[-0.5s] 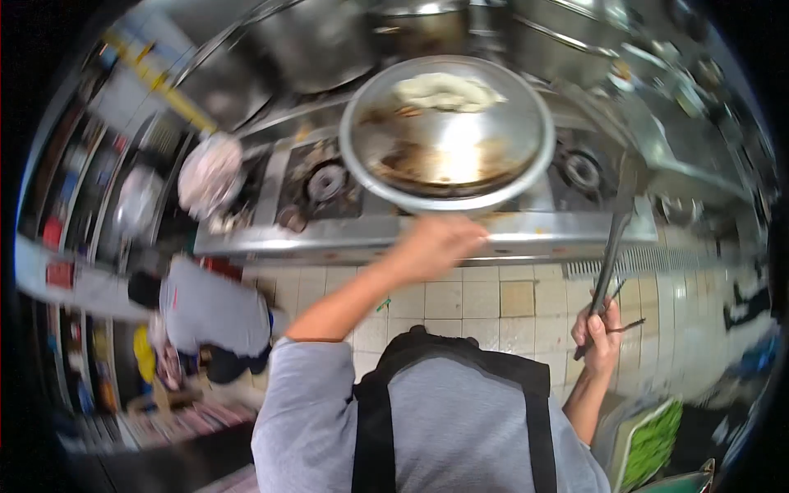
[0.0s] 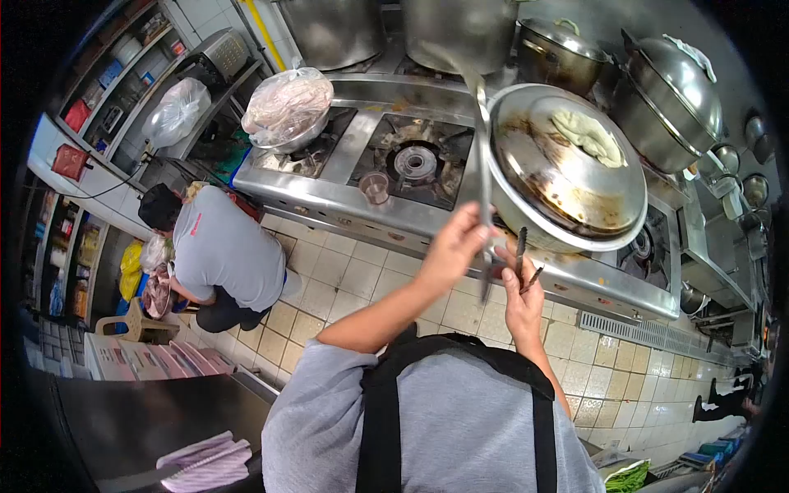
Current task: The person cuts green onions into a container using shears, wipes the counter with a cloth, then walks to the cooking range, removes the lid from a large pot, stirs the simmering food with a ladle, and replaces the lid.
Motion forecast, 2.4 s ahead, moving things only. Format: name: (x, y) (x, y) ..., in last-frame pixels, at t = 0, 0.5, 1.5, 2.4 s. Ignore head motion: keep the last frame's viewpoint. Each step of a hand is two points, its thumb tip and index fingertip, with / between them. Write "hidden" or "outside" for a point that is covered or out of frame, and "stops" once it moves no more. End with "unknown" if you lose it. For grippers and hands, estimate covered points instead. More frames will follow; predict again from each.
long metal ladle: (483, 170) (368, 116) (371, 111) hidden
black kitchen shears: (523, 270) (489, 305) (503, 419) (418, 372)
left hand: (488, 233)/(493, 209) (345, 149)/(347, 147) (360, 128)/(353, 120) (423, 377)/(425, 373)
right hand: (506, 270)/(511, 247) (477, 308)/(481, 300) (492, 425)/(495, 427) (443, 366)/(447, 368)

